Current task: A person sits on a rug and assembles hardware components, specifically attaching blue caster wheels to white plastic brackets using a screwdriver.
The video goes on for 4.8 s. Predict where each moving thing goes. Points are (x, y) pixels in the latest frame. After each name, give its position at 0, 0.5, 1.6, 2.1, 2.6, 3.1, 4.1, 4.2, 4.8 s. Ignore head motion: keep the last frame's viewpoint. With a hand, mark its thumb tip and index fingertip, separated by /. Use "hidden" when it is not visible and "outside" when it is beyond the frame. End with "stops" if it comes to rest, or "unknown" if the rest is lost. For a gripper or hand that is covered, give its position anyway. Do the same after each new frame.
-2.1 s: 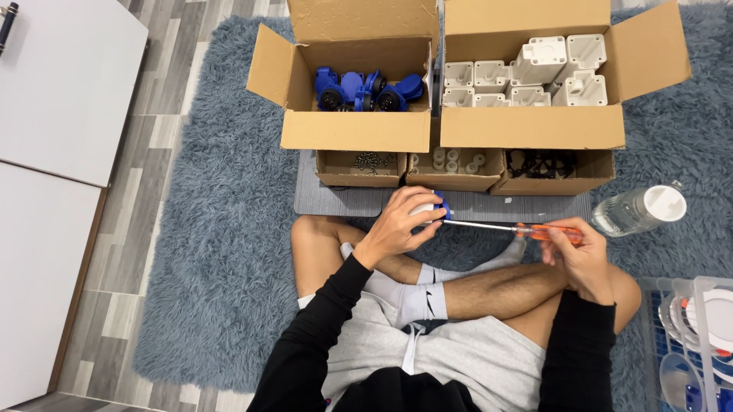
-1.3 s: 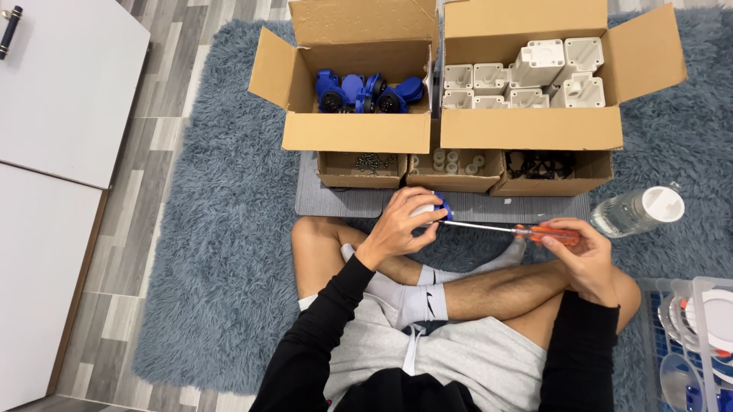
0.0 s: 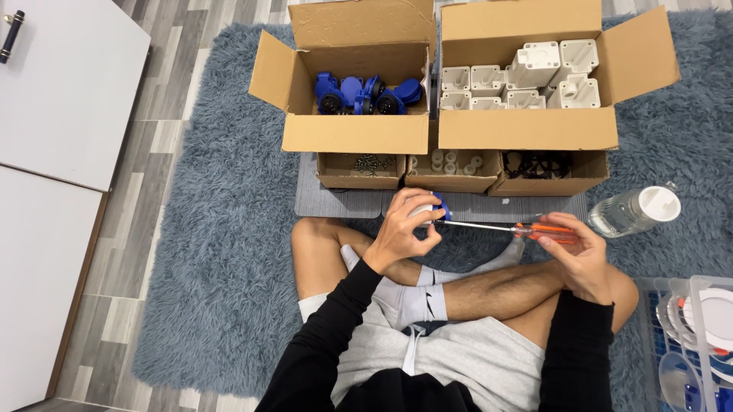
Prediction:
orange-handled screwdriver: (517, 230) (517, 232) (522, 234) (529, 237) (475, 246) (419, 291) (414, 294) stops
blue and black caster-like part: (441, 207) (442, 207) (442, 210) (439, 201) (442, 207) (437, 206) (424, 208) (424, 209) (424, 214)
left hand: (431, 226)/(443, 214) (432, 223)/(443, 214) (437, 221)/(444, 214) (441, 221)/(448, 215) (368, 171)/(364, 171) (433, 232)/(442, 203) (424, 229)/(436, 206) (423, 228)/(435, 204) (431, 238)/(437, 206)
right hand: (541, 244)/(548, 216) (542, 241)/(549, 215) (555, 237)/(552, 225) (565, 239)/(560, 233) (488, 247)/(487, 245) (425, 297)/(420, 297) (414, 331)/(406, 313) (414, 331)/(406, 313) (414, 301)/(411, 292)

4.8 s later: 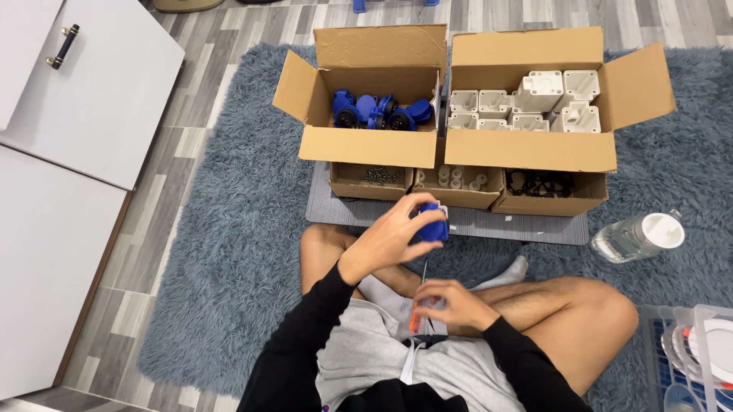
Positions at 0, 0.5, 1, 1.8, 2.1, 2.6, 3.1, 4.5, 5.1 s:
orange-handled screwdriver: (418, 302) (411, 300) (411, 300) (411, 300) (411, 300) (433, 293) (462, 292) (448, 288) (450, 287)
blue and black caster-like part: (432, 225) (429, 283) (423, 285) (391, 276) (385, 271) (378, 263) (377, 263) (381, 273) (383, 270)
left hand: (438, 246)/(446, 215) (430, 305)/(431, 278) (416, 304)/(412, 285) (386, 286)/(380, 262) (374, 270)/(377, 254) (365, 260)/(376, 243) (386, 268)/(374, 242) (382, 264)/(385, 259) (386, 262)/(387, 254)
right hand: (418, 311)/(416, 302) (446, 275)/(435, 260) (445, 278)/(437, 269) (561, 202)/(560, 187) (429, 290)/(437, 276) (434, 308)/(435, 290) (477, 315)/(471, 288) (471, 313)/(468, 293) (473, 314)/(469, 296)

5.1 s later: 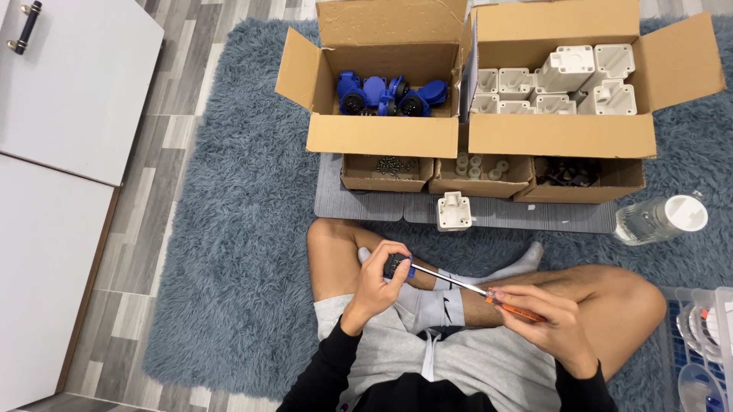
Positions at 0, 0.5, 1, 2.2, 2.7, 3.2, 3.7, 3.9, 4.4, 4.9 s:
orange-handled screwdriver: (483, 293) (477, 299) (465, 307) (465, 297) (469, 300) (463, 295) (470, 298) (470, 297) (466, 307) (467, 310)
left hand: (407, 264)/(408, 255) (407, 265)/(408, 258) (408, 267)/(407, 263) (408, 265)/(401, 256) (416, 265)/(405, 252) (420, 263)/(408, 250) (423, 262)/(409, 253) (423, 261)/(408, 252) (418, 259)/(409, 258) (414, 261)/(405, 254)
right hand: (500, 314)/(497, 296) (494, 314)/(486, 298) (485, 312)/(472, 315) (479, 311)/(477, 294) (481, 315)/(481, 300) (482, 314)/(488, 300) (487, 313)/(484, 303) (484, 310)/(485, 298) (477, 320)/(476, 306) (483, 327)/(481, 311)

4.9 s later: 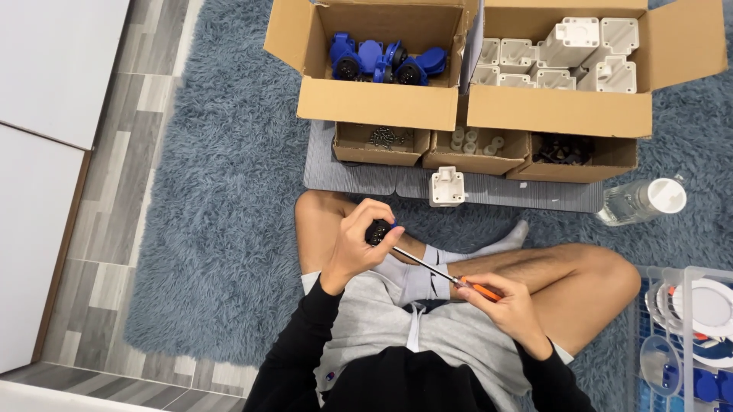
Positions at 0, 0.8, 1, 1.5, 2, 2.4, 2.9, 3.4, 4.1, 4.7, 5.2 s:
orange-handled screwdriver: (451, 279) (448, 277) (443, 269) (439, 269) (439, 266) (427, 257) stops
blue and black caster-like part: (380, 232) (380, 231) (377, 226) (361, 225) (390, 238) (401, 251) (422, 266) (426, 270) (425, 271) (424, 263) (423, 270)
left hand: (399, 229)/(391, 223) (397, 223)/(390, 223) (395, 219)/(386, 220) (377, 215)/(370, 218) (403, 252)/(397, 225) (418, 265)/(414, 242) (419, 252)/(434, 251) (413, 249)/(431, 261) (415, 249)/(434, 274) (413, 249)/(434, 249) (411, 247)/(433, 258)
right hand: (464, 296)/(463, 280) (454, 297)/(456, 281) (447, 291)/(448, 271) (452, 291)/(449, 269) (441, 279)/(433, 264) (429, 276)/(428, 253) (412, 278)/(423, 241) (421, 289)/(426, 249) (442, 275)/(437, 249) (411, 283)/(427, 240) (416, 293)/(429, 248)

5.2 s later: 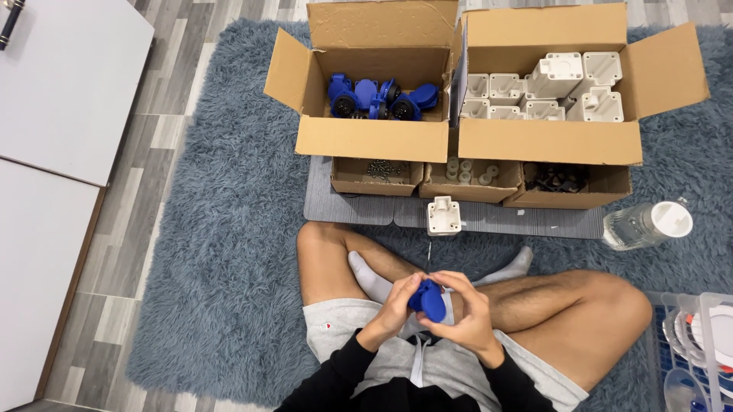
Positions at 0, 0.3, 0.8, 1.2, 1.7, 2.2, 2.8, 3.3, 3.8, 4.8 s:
blue and black caster-like part: (428, 299) (434, 302) (428, 293) (423, 283) stops
left hand: (416, 276)/(439, 287) (423, 285)/(441, 305) (415, 279)/(440, 281) (434, 304)/(428, 265) (433, 309)/(429, 266) (433, 306)/(431, 272) (431, 298)/(431, 271) (423, 286)/(426, 266) (428, 300)/(430, 276) (431, 298)/(430, 264)
right hand: (422, 323)/(433, 277) (463, 298)/(448, 280) (417, 316)/(431, 271) (441, 292)/(444, 261) (441, 294)/(439, 276) (439, 298)/(441, 271) (448, 289)/(441, 271) (439, 295)/(436, 274) (442, 292)/(439, 269) (443, 297)/(440, 278)

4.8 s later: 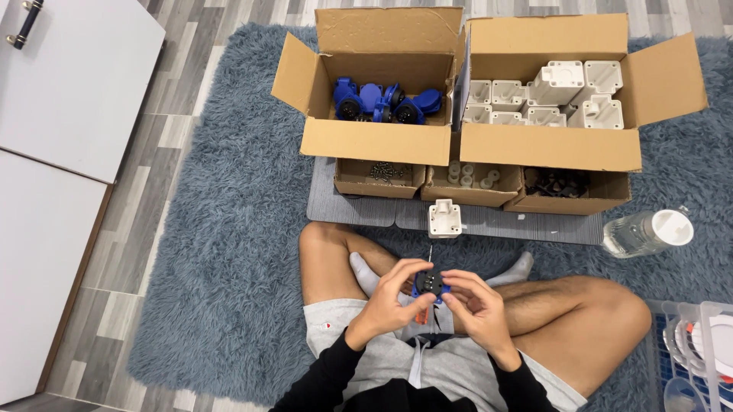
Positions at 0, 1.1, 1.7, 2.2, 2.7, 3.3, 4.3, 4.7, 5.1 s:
blue and black caster-like part: (429, 285) (432, 285) (429, 284) (426, 289) (417, 276) (401, 131) (430, 125) (430, 125) hidden
left hand: (433, 301)/(432, 268) (434, 304)/(433, 273) (430, 300)/(429, 271) (426, 295)/(430, 273) (421, 293)/(426, 263) (413, 148)/(407, 113) (442, 230)/(435, 204) (466, 243)/(439, 205) (454, 244)/(432, 212)
right hand: (445, 301)/(442, 282) (444, 299)/(444, 276) (445, 295)/(441, 272) (441, 302)/(435, 286) (468, 286)/(468, 269) (564, 268)/(593, 293) (567, 265)/(593, 285) (526, 274)/(536, 274) (467, 246)/(465, 235)

